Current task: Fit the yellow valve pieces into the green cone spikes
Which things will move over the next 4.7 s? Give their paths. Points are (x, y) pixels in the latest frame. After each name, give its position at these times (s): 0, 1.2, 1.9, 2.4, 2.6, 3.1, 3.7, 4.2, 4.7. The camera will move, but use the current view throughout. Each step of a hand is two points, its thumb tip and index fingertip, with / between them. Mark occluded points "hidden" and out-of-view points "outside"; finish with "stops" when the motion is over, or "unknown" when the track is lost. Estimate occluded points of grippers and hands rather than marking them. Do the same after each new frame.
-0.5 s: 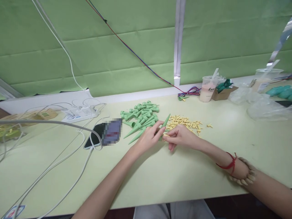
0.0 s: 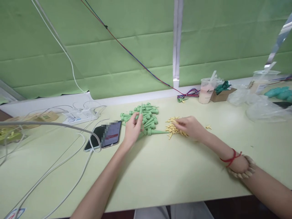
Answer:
green cone spike: (180, 100) (175, 102) (152, 126) (155, 128) (155, 127) stops
yellow valve piece: (183, 102) hidden (159, 124) (161, 130) (160, 129) stops
left hand: (144, 116)/(145, 117) (164, 143)/(165, 141) (158, 128)/(160, 133) (159, 130)/(160, 140) (158, 130)/(160, 137) (158, 129)/(159, 138) stops
right hand: (174, 122)/(180, 130) (175, 106)/(177, 99) (159, 123)/(158, 128) (163, 128)/(166, 135) (163, 128)/(161, 129) (163, 129)/(162, 128) (164, 131)/(163, 129) (164, 128)/(162, 127) (165, 128)/(162, 126)

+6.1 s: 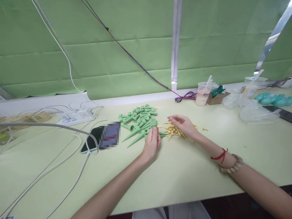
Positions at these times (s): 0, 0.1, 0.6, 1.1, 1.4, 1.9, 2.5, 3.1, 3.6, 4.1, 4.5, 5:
green cone spike: (154, 125) (155, 127) (159, 135) (156, 132) (157, 131) (154, 131) (158, 130) (157, 132) (153, 131) (156, 139) (156, 135) (157, 135)
yellow valve piece: (161, 128) (161, 128) (164, 132) (162, 134) (163, 132) (161, 133) (163, 134) (161, 134) (158, 136) (163, 143) (163, 140) (164, 141)
left hand: (157, 128)/(160, 137) (158, 129)/(160, 139) (160, 129)/(162, 126) (157, 129)/(160, 129) (159, 129)/(162, 128) (157, 129)/(158, 126) (162, 131)/(162, 128) (159, 128)/(163, 130) (154, 128)/(156, 130) (162, 138)/(160, 136) (159, 131)/(161, 132) (162, 133)/(163, 132)
right hand: (170, 120)/(167, 120) (163, 129)/(161, 127) (163, 133)/(162, 135) (161, 135)/(162, 138) (162, 131)/(166, 136) (164, 128)/(162, 133) (162, 136)/(165, 138) (162, 137)/(161, 137) (160, 134)/(159, 133) (159, 148)/(159, 145) (159, 144)/(164, 139) (162, 138)/(162, 142)

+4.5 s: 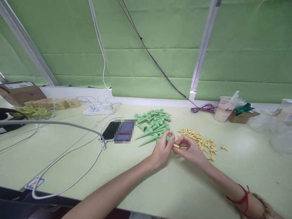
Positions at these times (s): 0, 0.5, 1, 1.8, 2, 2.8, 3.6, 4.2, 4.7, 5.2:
green cone spike: (170, 139) (172, 140) (172, 148) (174, 147) (172, 139) (172, 138) (171, 147) (175, 146) (175, 147) (172, 137)
yellow valve piece: (176, 146) (178, 148) (178, 147) (178, 145) (178, 145) (178, 145) (178, 141) (178, 150) (178, 159) (178, 153)
left hand: (175, 136)/(175, 138) (177, 139)/(177, 138) (177, 150)/(177, 147) (181, 150)/(178, 147) (178, 138)/(177, 139) (177, 136)/(177, 139) (174, 133)/(176, 135) (181, 152)/(181, 144) (180, 151)/(179, 143) (178, 139)/(176, 136)
right hand: (172, 149)/(177, 146) (177, 145)/(175, 148) (174, 157)/(172, 153) (173, 157)/(176, 161) (175, 146)/(178, 149) (173, 148)/(172, 143) (174, 143)/(175, 142) (181, 154)/(181, 162) (177, 157)/(178, 163) (175, 147)/(172, 151)

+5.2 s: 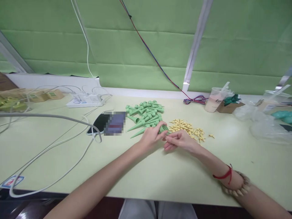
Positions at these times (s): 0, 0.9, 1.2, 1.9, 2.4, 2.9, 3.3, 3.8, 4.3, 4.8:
green cone spike: (163, 128) (163, 128) (161, 126) (161, 128) (167, 133) (161, 128) (160, 127) (149, 127) (161, 134) (155, 125)
yellow valve piece: (168, 143) (168, 136) (166, 134) (167, 135) (166, 140) (166, 134) (166, 131) hidden hidden hidden
left hand: (169, 130)/(167, 127) (170, 128)/(167, 133) (167, 124)/(165, 131) (168, 124)/(168, 131) (173, 130)/(171, 138) (169, 126)/(167, 130) (168, 122)/(164, 131) (150, 108)/(153, 115) (168, 139)/(166, 134) (160, 126)/(156, 120)
right hand: (165, 137)/(162, 141) (165, 139)/(167, 146) (166, 132)/(162, 141) (162, 138)/(164, 145) (165, 142)/(162, 147) (162, 137)/(164, 140) (164, 133)/(168, 137) (173, 124)/(174, 125) (184, 117)/(182, 120) (176, 126)/(174, 125)

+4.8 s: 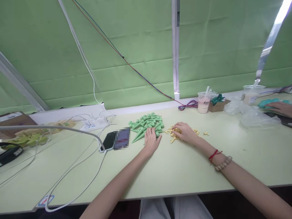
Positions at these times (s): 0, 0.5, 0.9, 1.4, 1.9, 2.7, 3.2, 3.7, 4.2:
green cone spike: (157, 133) (158, 137) (158, 134) (160, 129) (162, 132) (164, 133) (165, 132) (164, 134) (164, 135)
yellow valve piece: hidden hidden hidden hidden hidden (172, 124) (173, 123) (171, 126) (168, 131)
left hand: (161, 134)/(156, 129) (160, 139)/(156, 135) (159, 136)/(158, 134) (164, 132)/(157, 124) (164, 132)/(158, 122) (167, 133)/(160, 125) (167, 132)/(161, 121) (161, 127)/(163, 121) (162, 128)/(165, 122)
right hand: (174, 131)/(173, 130) (175, 136)/(173, 136) (174, 138)/(170, 140) (172, 140)/(170, 141) (172, 132)/(168, 132) (173, 125)/(172, 124) (174, 123)/(173, 121) (172, 127)/(170, 125) (170, 132)/(167, 129)

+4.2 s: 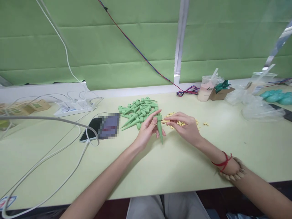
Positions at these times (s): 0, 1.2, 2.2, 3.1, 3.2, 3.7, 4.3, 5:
green cone spike: (160, 126) (157, 128) (157, 128) (160, 127) (160, 126) (160, 131) stops
left hand: (158, 117)/(161, 110) (158, 116)/(164, 122) (157, 117)/(161, 114) (164, 128)/(163, 118) stops
right hand: (168, 122)/(164, 119) (165, 127)/(163, 121) (168, 125)/(165, 123) (168, 125)/(169, 132) (166, 125)/(170, 134) (167, 126)/(169, 129) (168, 126)/(170, 127) (167, 126)/(171, 133)

